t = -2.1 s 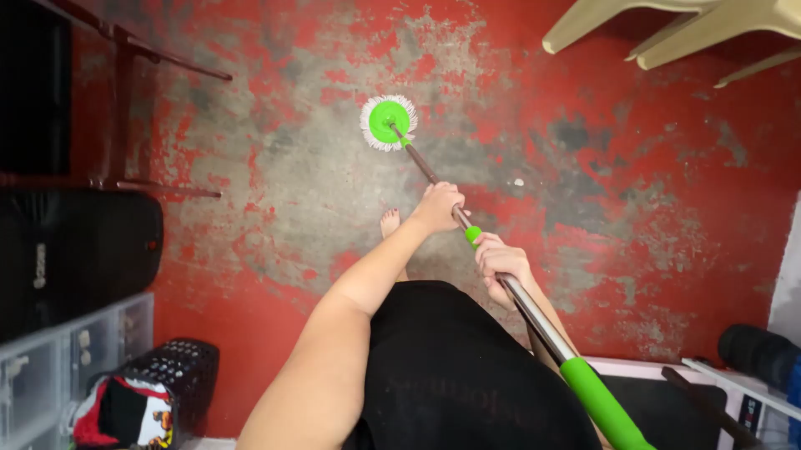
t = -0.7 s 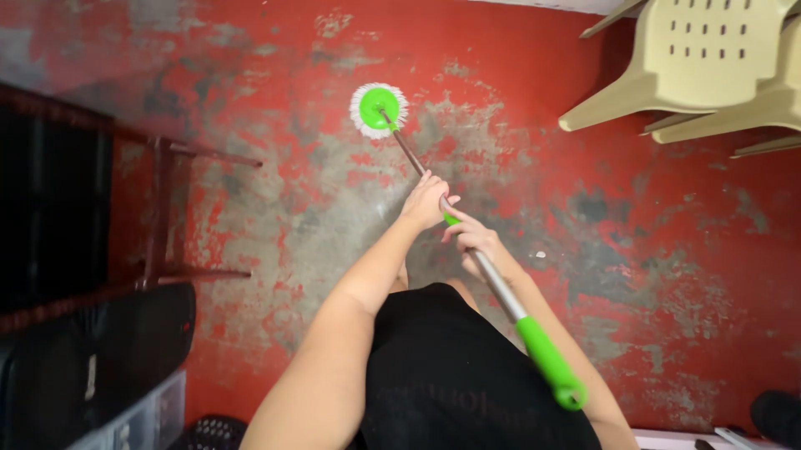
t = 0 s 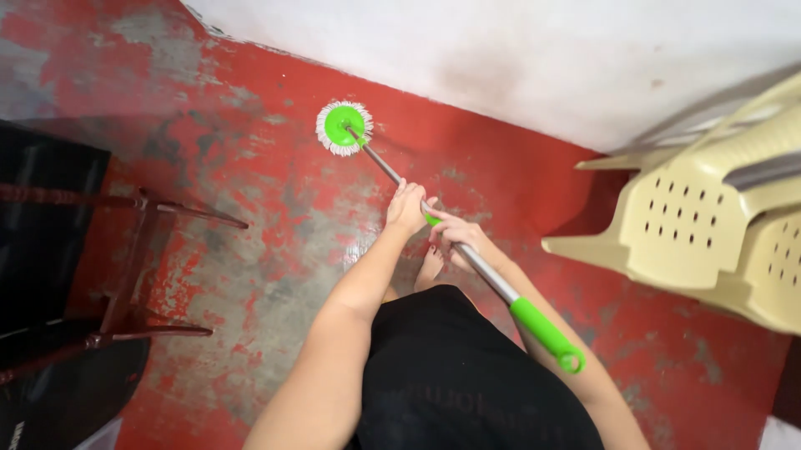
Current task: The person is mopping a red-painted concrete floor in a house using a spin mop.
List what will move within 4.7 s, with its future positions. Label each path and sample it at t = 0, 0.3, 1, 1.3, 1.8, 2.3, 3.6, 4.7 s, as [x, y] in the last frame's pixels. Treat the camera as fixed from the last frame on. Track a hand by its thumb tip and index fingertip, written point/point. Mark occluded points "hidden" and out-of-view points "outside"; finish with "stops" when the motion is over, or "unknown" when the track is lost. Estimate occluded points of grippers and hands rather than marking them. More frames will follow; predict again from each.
green spin mop with metal handle: [432, 219] [415, 156] outside outside [368, 21] [542, 90] [739, 338] [651, 231]
left hand: [436, 198]/[421, 200] [417, 138]/[403, 142] outside outside [380, 26]/[358, 40] [538, 89]/[510, 95] [719, 319]/[677, 313] [614, 222]/[608, 220]
right hand: [452, 250]/[452, 249] [435, 178]/[438, 172] outside outside [397, 6]/outside [589, 92]/[590, 86] outside [705, 260]/[710, 259]

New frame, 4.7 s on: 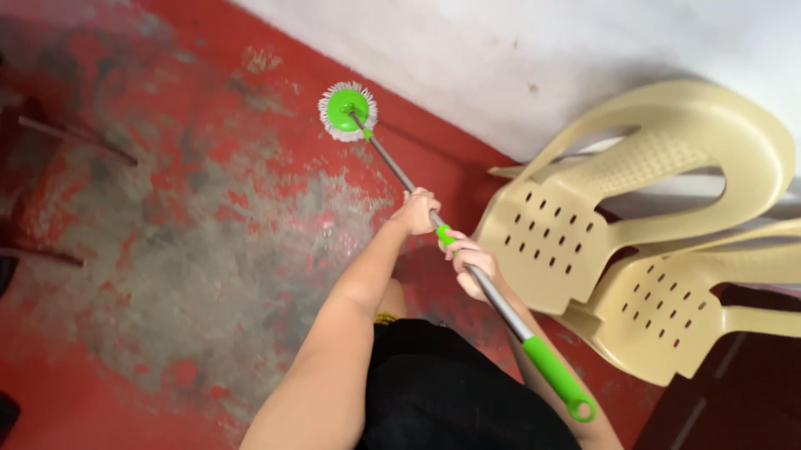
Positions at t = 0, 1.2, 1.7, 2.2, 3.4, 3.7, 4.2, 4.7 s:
green spin mop with metal handle: [446, 235] [436, 278] [376, 219] [231, 119] outside outside outside outside
left hand: [436, 223]/[432, 219] [422, 260]/[421, 256] [383, 205]/[364, 199] [254, 133]/[243, 112] outside outside outside outside
right hand: [460, 272]/[462, 270] [468, 320]/[467, 321] [397, 245]/[394, 246] [242, 134]/[237, 131] outside outside outside outside

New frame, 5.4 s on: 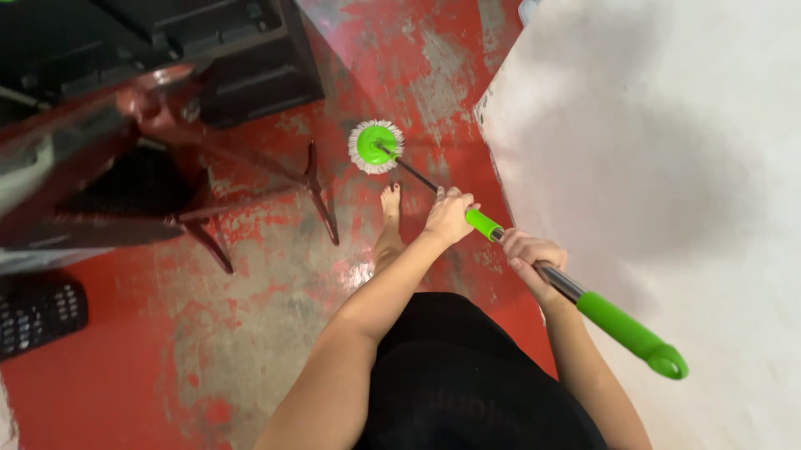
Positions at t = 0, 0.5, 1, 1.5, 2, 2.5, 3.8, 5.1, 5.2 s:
green spin mop with metal handle: [479, 222] [395, 72] [372, 2] [448, 118] [505, 246] [502, 172] [463, 86] [395, 189] [396, 186]
left hand: [478, 207]/[470, 206] [402, 77]/[397, 81] [382, 16]/[373, 19] [453, 124]/[445, 121] [509, 250]/[492, 234] [504, 179]/[490, 172] [465, 89]/[456, 92] [400, 171]/[391, 179] [402, 170]/[392, 178]
right hand: [509, 260]/[526, 272] [397, 77]/[413, 85] [372, 4]/[387, 2] [449, 137]/[462, 146] [517, 291]/[523, 309] [510, 194]/[514, 211] [473, 107]/[488, 107] [408, 230]/[425, 228] [409, 228]/[426, 227]

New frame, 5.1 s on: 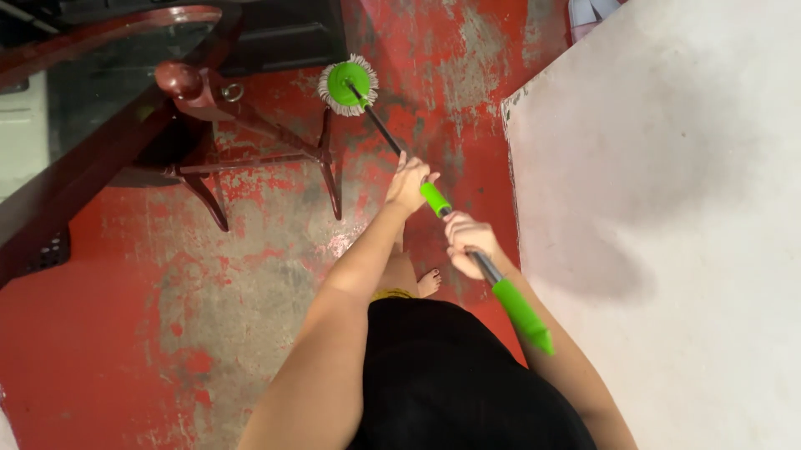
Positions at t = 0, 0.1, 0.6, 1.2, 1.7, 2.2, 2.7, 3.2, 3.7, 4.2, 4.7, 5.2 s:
green spin mop with metal handle: [434, 198] [436, 195] [471, 277] [491, 163] outside outside outside outside outside outside outside outside
left hand: [437, 173]/[425, 179] [439, 173]/[427, 179] [474, 243]/[461, 246] [495, 146]/[481, 148] [470, 7]/[457, 13] outside outside outside outside outside outside outside
right hand: [450, 251]/[469, 254] [452, 250]/[471, 253] [488, 352]/[513, 358] [504, 208]/[518, 216] [473, 3]/[487, 13] outside outside outside outside outside outside outside

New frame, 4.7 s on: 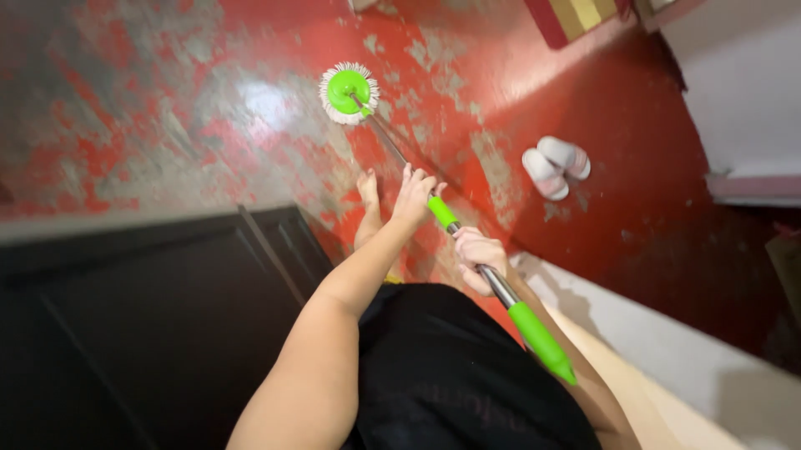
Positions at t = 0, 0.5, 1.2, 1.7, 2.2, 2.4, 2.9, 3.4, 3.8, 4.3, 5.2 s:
green spin mop with metal handle: [442, 211] [371, 50] outside outside outside outside [355, 8] outside outside outside outside
left hand: [443, 184]/[432, 189] [382, 47]/[375, 58] outside outside outside [374, 1]/[366, 14] [365, 14]/[358, 29] outside outside outside outside
right hand: [461, 268]/[476, 271] [371, 71]/[387, 72] outside outside outside outside [369, 12]/outside outside outside outside outside

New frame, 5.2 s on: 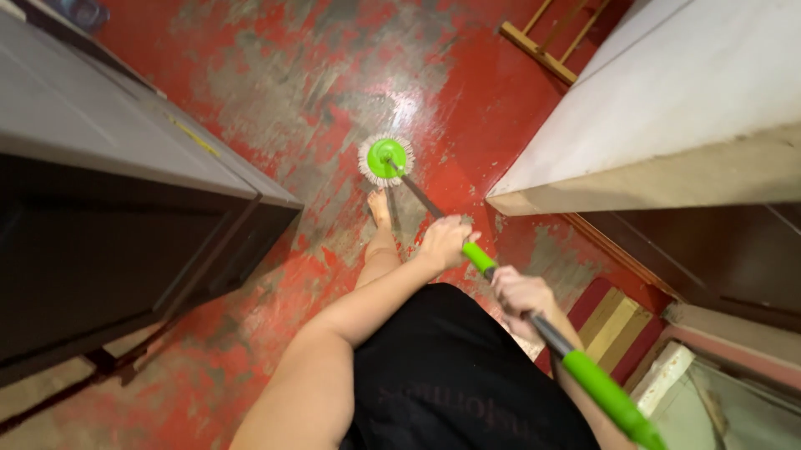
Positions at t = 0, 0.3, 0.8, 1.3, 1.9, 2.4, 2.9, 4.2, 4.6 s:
green spin mop with metal handle: [478, 257] [455, 194] [365, 58] [349, 51] [440, 176] [448, 210] [332, 123] [371, 167] [412, 197]
left hand: [479, 234]/[464, 239] [455, 175]/[444, 184] [371, 51]/[366, 63] [359, 48]/[354, 57] [433, 157]/[425, 168] [438, 191]/[431, 201] [334, 114]/[330, 126] [369, 151]/[363, 160] [408, 178]/[399, 184]
right hand: [503, 311]/[521, 315] [478, 239]/[497, 235] [371, 76]/[390, 72] [347, 53]/[355, 53] [472, 208]/[481, 205] [487, 248]/[496, 241] [343, 133]/[354, 127] [391, 190]/[398, 187] [435, 229]/[443, 229]

